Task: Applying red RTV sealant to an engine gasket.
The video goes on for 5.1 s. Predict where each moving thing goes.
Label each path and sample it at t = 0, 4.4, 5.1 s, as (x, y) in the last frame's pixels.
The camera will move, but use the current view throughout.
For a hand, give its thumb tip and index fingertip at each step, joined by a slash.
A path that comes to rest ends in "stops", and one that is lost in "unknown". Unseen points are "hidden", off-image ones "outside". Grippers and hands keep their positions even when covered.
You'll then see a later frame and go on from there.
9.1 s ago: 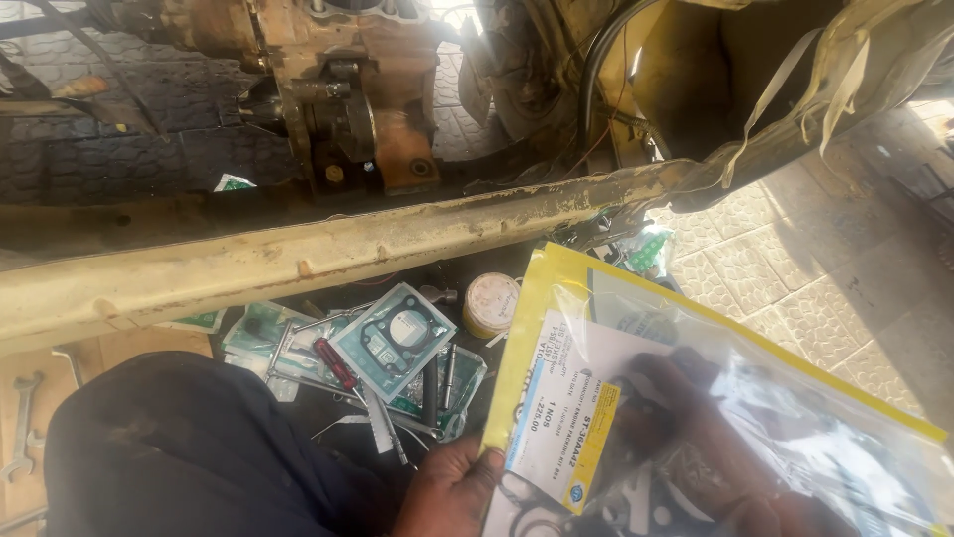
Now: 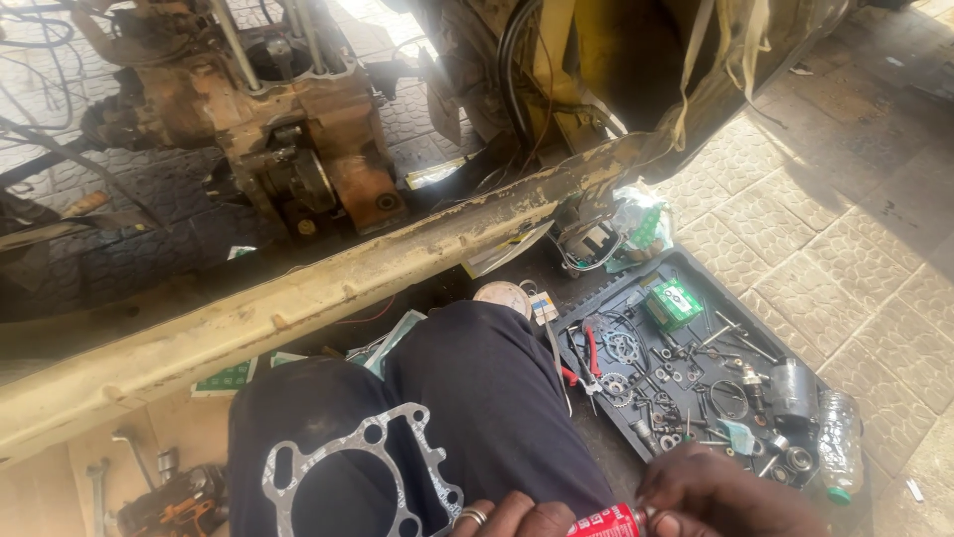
red RTV sealant tube: (602, 524) outside outside
left hand: outside/(546, 525) outside outside/(628, 526)
right hand: (660, 516)/(656, 499) outside/(679, 482) (704, 520)/(685, 476)

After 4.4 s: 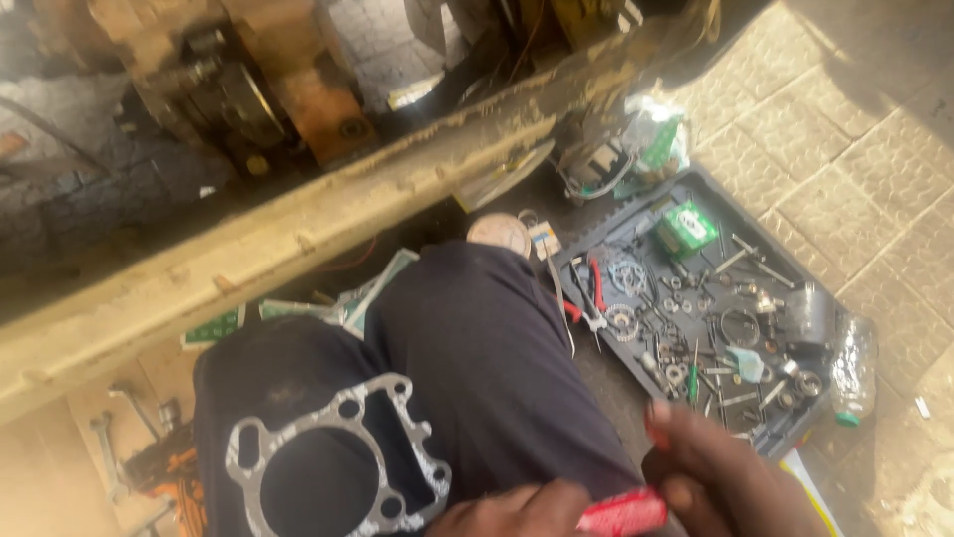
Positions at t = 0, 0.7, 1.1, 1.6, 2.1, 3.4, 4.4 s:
engine cylinder base gasket: (334, 467) (334, 467) (334, 467) (318, 493) (312, 485) (490, 276) (473, 250)
red RTV sealant tube: (619, 515) (655, 509) (683, 362) (647, 339) hidden hidden hidden
left hand: (592, 513)/(562, 516) (628, 488)/(607, 471) unknown
right hand: (663, 494)/(666, 421) (693, 456)/(675, 412) (708, 368)/(716, 364) (709, 365)/(694, 369) (759, 337)/(761, 327) (481, 311)/(515, 319) (521, 294)/(523, 292)

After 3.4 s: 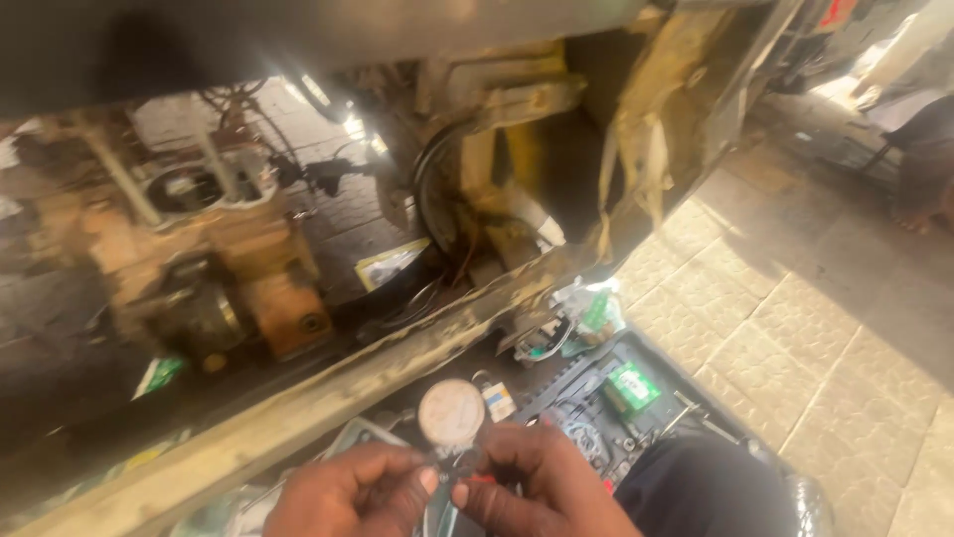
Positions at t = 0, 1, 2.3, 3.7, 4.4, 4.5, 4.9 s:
engine cylinder base gasket: (459, 480) (445, 447) (421, 443) (446, 480) (430, 464) (426, 459) (420, 446)
left hand: (422, 484)/(426, 480) (435, 427)/(441, 449) (359, 405)/(372, 439) (436, 457)/(403, 496) (406, 438)/(417, 458) (402, 429)/(413, 443) (375, 404)/(383, 440)
right hand: (454, 500)/(485, 502) (491, 468)/(493, 462) (529, 435)/(528, 446) (471, 464)/(480, 495) (462, 507)/(481, 509) (468, 488)/(485, 503) (491, 451)/(485, 441)

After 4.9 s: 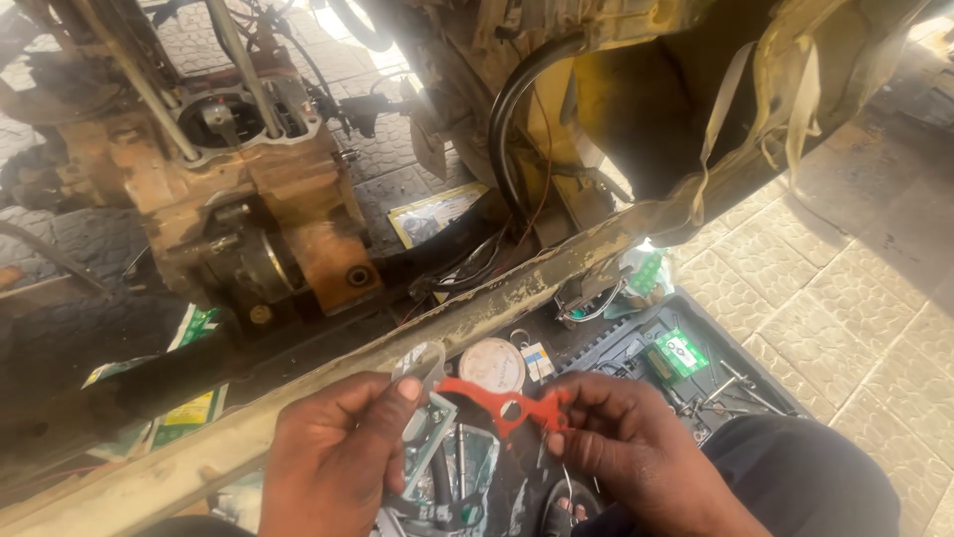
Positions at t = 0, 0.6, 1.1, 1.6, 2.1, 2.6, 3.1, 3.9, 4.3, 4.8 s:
engine cylinder base gasket: (480, 440) (467, 435) (481, 432) (445, 407) (476, 410) (464, 400) (436, 381) (445, 388) (441, 381) (455, 394)
left hand: (417, 381)/(423, 420) (392, 372)/(409, 404) (413, 374)/(428, 404) (359, 363)/(387, 384) (404, 368)/(431, 388) (391, 363)/(415, 383) (349, 353)/(379, 372) (366, 360)/(396, 381) (348, 360)/(388, 380) (368, 362)/(400, 382)
right hand: (546, 441)/(535, 426) (569, 414)/(570, 403) (548, 418)/(539, 418) (565, 400)/(555, 392) (550, 381)/(524, 393) (542, 395)/(529, 389) (532, 398)/(523, 380) (529, 400)/(519, 414) (534, 384)/(529, 408) (528, 405)/(522, 401)

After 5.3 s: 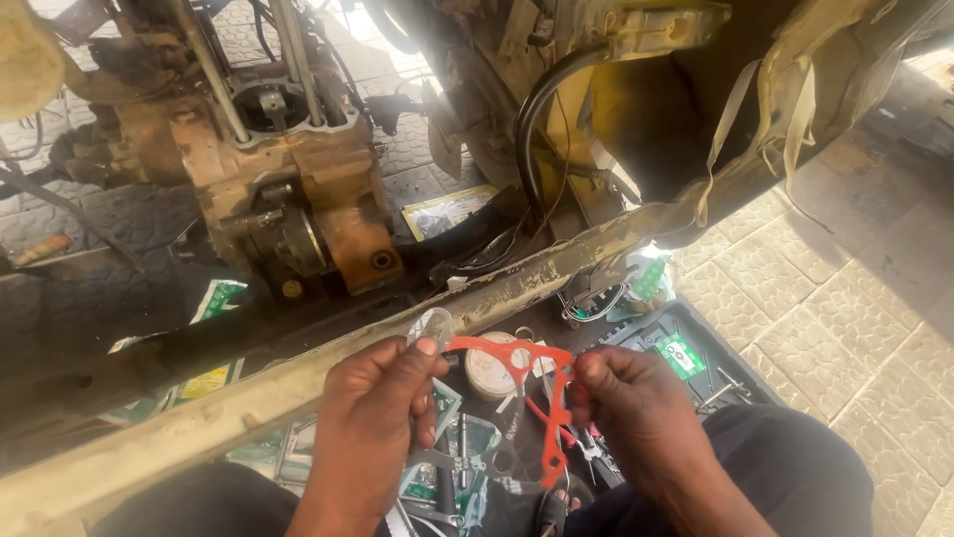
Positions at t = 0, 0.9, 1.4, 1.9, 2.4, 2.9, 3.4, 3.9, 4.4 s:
engine cylinder base gasket: (489, 403) (499, 397) (492, 382) (484, 371) (512, 343) (501, 324) (506, 332) (475, 321) (507, 332)
left hand: (422, 343)/(441, 374) (448, 355)/(465, 386) (421, 346)/(448, 365) (413, 346)/(440, 368) (493, 402)/(491, 398) (492, 389)/(487, 390) (492, 391)/(485, 392) (464, 377)/(459, 385) (492, 391)/(483, 396)
right hand: (585, 361)/(562, 373) (533, 364)/(510, 370) (507, 406)/(506, 393) (516, 400)/(512, 408) (540, 389)/(534, 376) (560, 367)/(551, 360) (579, 366)/(575, 358) (602, 360)/(596, 348) (573, 360)/(569, 370)

